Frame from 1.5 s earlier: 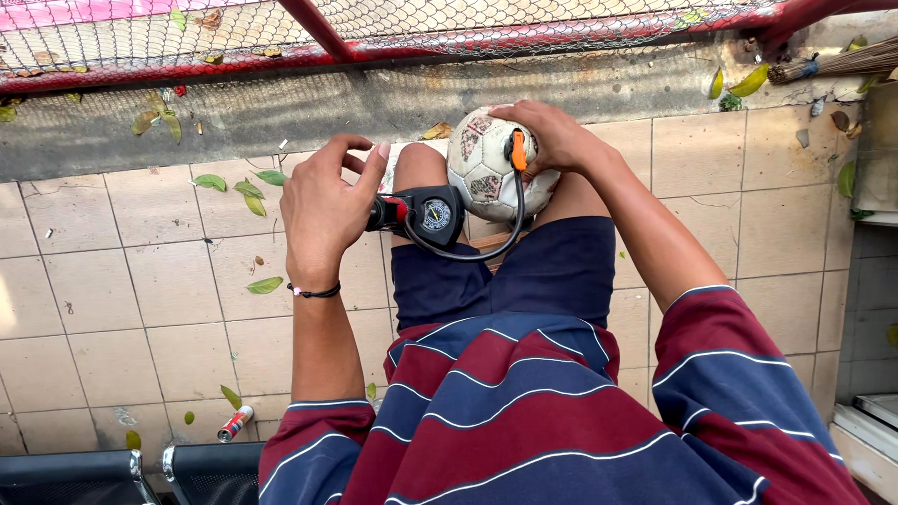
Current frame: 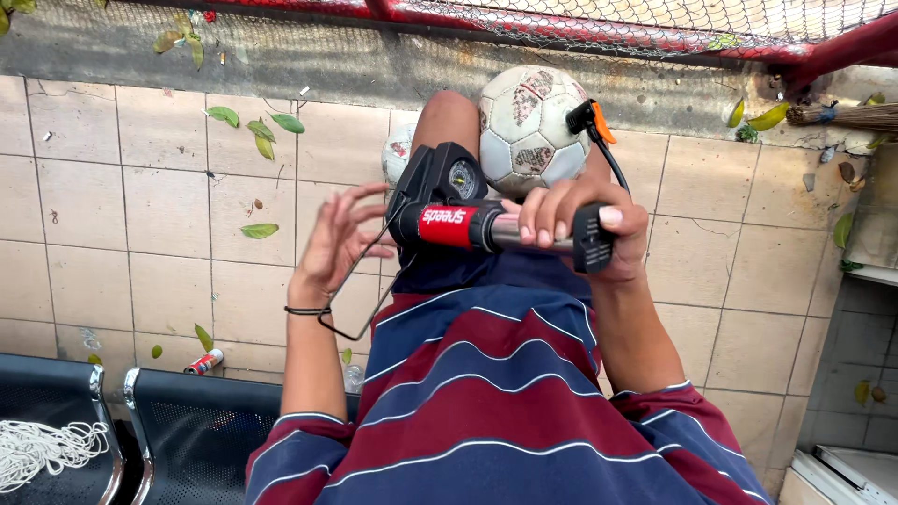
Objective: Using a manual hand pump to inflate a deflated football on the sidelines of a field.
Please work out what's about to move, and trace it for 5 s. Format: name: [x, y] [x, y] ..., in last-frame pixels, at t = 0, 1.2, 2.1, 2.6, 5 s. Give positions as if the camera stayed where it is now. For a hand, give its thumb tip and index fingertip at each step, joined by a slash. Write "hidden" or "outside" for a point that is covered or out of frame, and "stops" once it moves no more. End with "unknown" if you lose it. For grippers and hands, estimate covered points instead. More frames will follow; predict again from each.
red and black air pump with hose: [466, 224] [498, 263] [486, 267] [492, 280] [471, 265]
left hand: [321, 196]/[380, 194] [446, 200]/[468, 174] [438, 185]/[480, 173] [441, 196]/[476, 202] [453, 200]/[482, 213]
right hand: [600, 218]/[554, 240] [662, 300]/[609, 307] [612, 267]/[550, 244] [593, 280]/[543, 266] [528, 306]/[501, 289]

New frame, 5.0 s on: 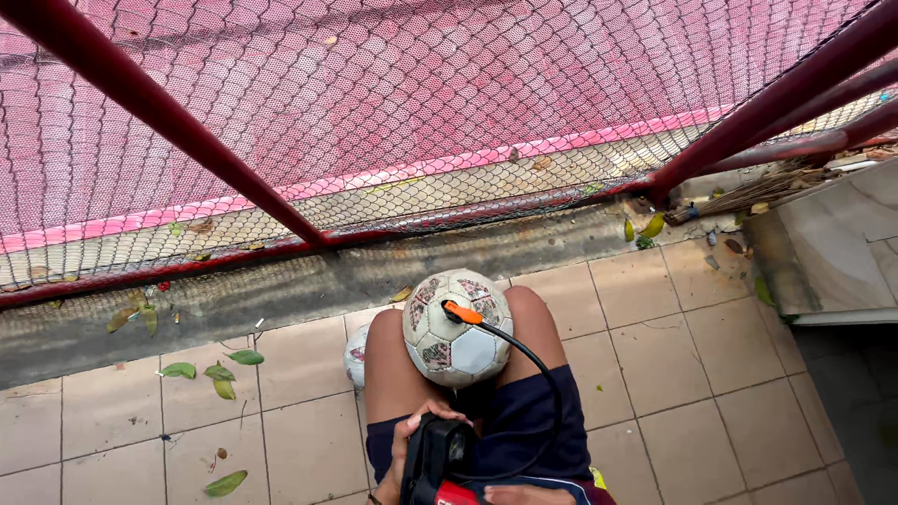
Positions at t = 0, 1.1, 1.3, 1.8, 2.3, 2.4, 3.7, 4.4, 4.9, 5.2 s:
red and black air pump with hose: [449, 484] outside outside [455, 504] outside outside outside outside outside [450, 501]
right hand: outside/[486, 499] outside/[503, 498] outside/[493, 502] outside/[482, 490] outside/[479, 500] outside/[490, 499] outside outside outside outside/[466, 494]

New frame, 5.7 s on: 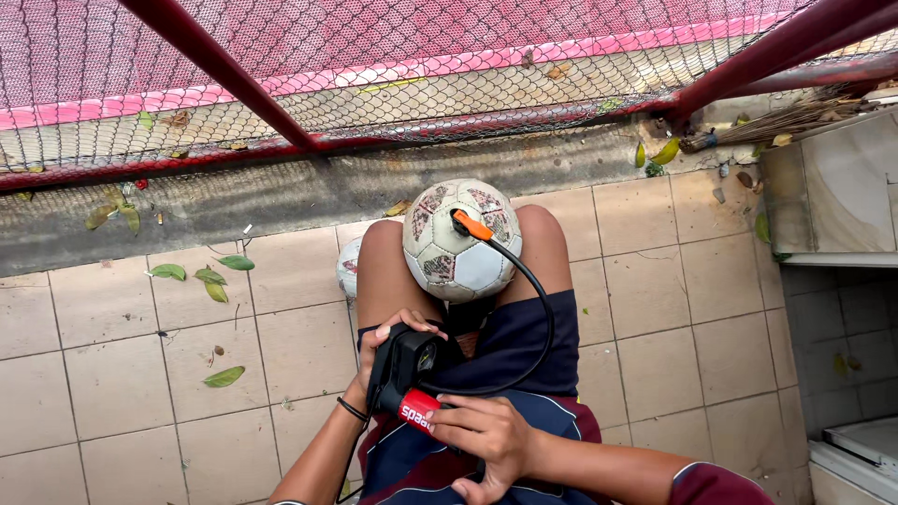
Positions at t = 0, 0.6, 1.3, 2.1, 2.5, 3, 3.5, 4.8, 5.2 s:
red and black air pump with hose: [417, 405] [421, 395] [413, 410] [424, 405] [439, 424] [442, 431] [446, 415] [431, 417] [439, 409]
left hand: [386, 333]/[421, 335] [378, 325]/[410, 324] [380, 335]/[414, 332] [397, 327]/[429, 326] [409, 332]/[447, 331] [401, 342]/[432, 348] [412, 328]/[441, 336] [396, 320]/[429, 328] [397, 315]/[431, 321]
right hand: [459, 480]/[436, 430] [478, 447]/[456, 406] [448, 468]/[434, 428] [485, 472]/[456, 426] [490, 471]/[462, 442] [475, 485]/[458, 439] [486, 461]/[472, 429] [474, 470]/[449, 429] [481, 475]/[460, 417]

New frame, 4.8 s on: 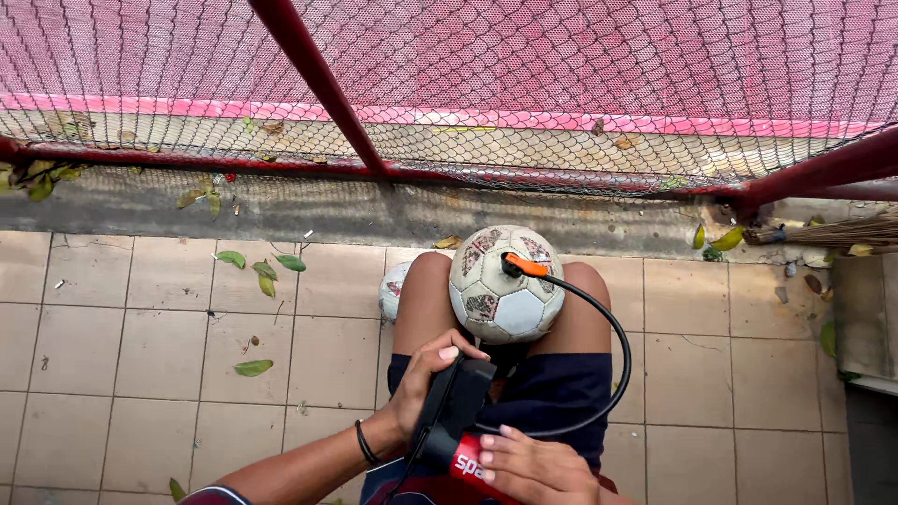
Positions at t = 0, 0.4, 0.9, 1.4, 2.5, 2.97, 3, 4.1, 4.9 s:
worn white football: [507, 283] [507, 283] [507, 283] [507, 283] [507, 283] [507, 283] [507, 283] [510, 289] [510, 260]
red and black air pump with hose: [467, 452] [476, 446] [473, 448] [466, 457] [462, 439] [446, 413] [442, 411] [441, 422] [418, 413]
left hand: [448, 350]/[476, 364] [449, 346]/[479, 358] [449, 347]/[478, 359] [446, 361]/[471, 376] [411, 336]/[447, 346] [415, 318]/[445, 328] [413, 320]/[444, 331] [400, 334]/[439, 338] [379, 329]/[419, 329]
right hand: outside/[485, 468] outside/[498, 458] [508, 486]/[487, 457] [508, 499]/[489, 473] [560, 485]/[517, 417] outside/[523, 425] outside/[547, 423] [514, 332]/[534, 245] [519, 314]/[545, 216]

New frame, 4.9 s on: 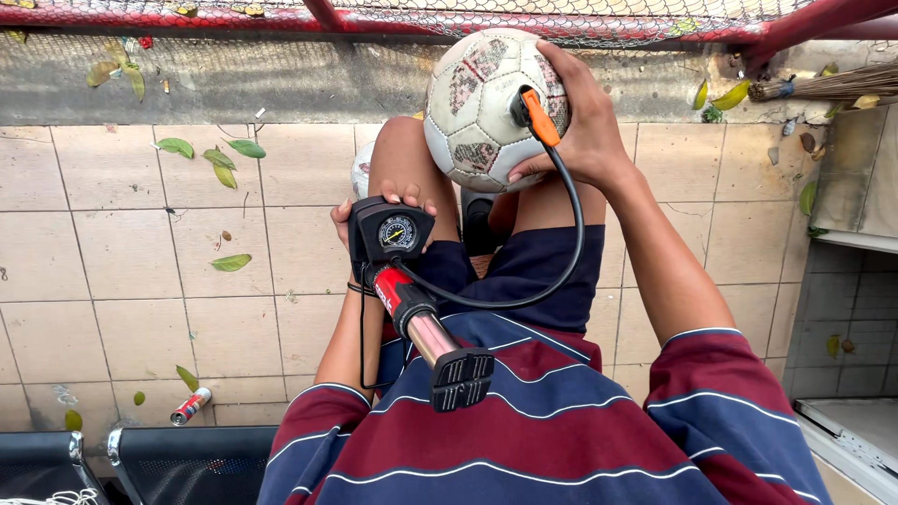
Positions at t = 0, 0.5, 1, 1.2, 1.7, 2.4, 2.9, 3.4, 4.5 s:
worn white football: [498, 109] [485, 116] [524, 135] [535, 136] [493, 108] stops
red and black air pump with hose: [400, 292] [398, 306] [417, 314] [421, 321] [404, 292] [451, 278] [463, 329] [457, 344] [450, 339]
left hand: [346, 205]/[392, 202] [340, 217]/[391, 215] [370, 218]/[421, 220] [375, 226]/[426, 228] [350, 205]/[394, 204] [379, 200]/[420, 194] [408, 241]/[441, 248] [410, 261]/[432, 272] [420, 248]/[452, 260]
right hand: [509, 177]/[544, 43] [499, 174]/[534, 48] [522, 191]/[581, 72] [541, 193]/[594, 77] [507, 163]/[557, 64] [633, 300]/[599, 261] [597, 373]/[572, 365] [552, 410]/[567, 392] [530, 406]/[547, 393]

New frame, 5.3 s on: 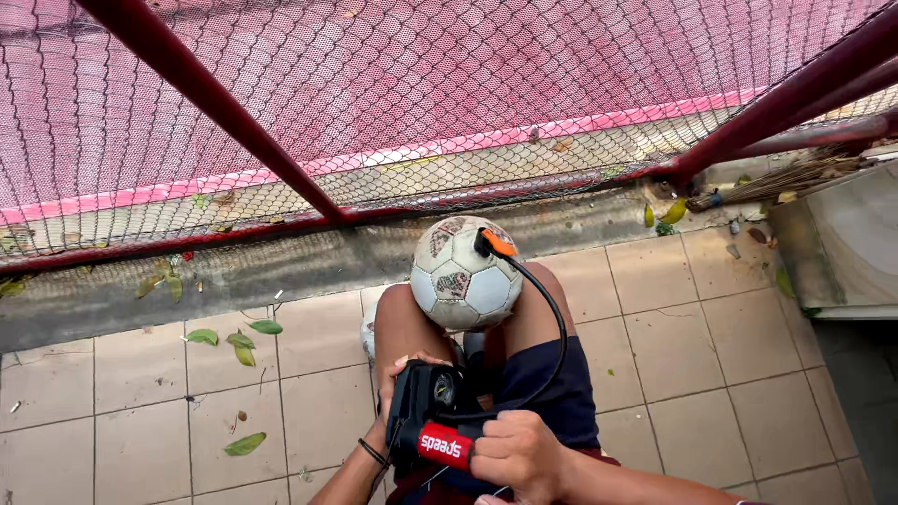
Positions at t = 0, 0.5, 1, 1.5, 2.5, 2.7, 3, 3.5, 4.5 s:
red and black air pump with hose: [441, 440] [451, 437] [445, 439] [449, 430] [453, 430] [427, 412] [448, 429] [458, 428] [428, 418]
left hand: [402, 364]/[431, 368] [410, 362]/[432, 366] [413, 358]/[427, 362] [420, 352]/[428, 361] [413, 351]/[425, 353] [408, 361]/[420, 373] [417, 361]/[433, 372] [421, 367]/[436, 380] [394, 378]/[415, 381]
right hand: [485, 500]/[500, 471] [493, 487]/[505, 460] [497, 491]/[444, 433] [500, 448]/[461, 406] [505, 451]/[489, 425] unknown

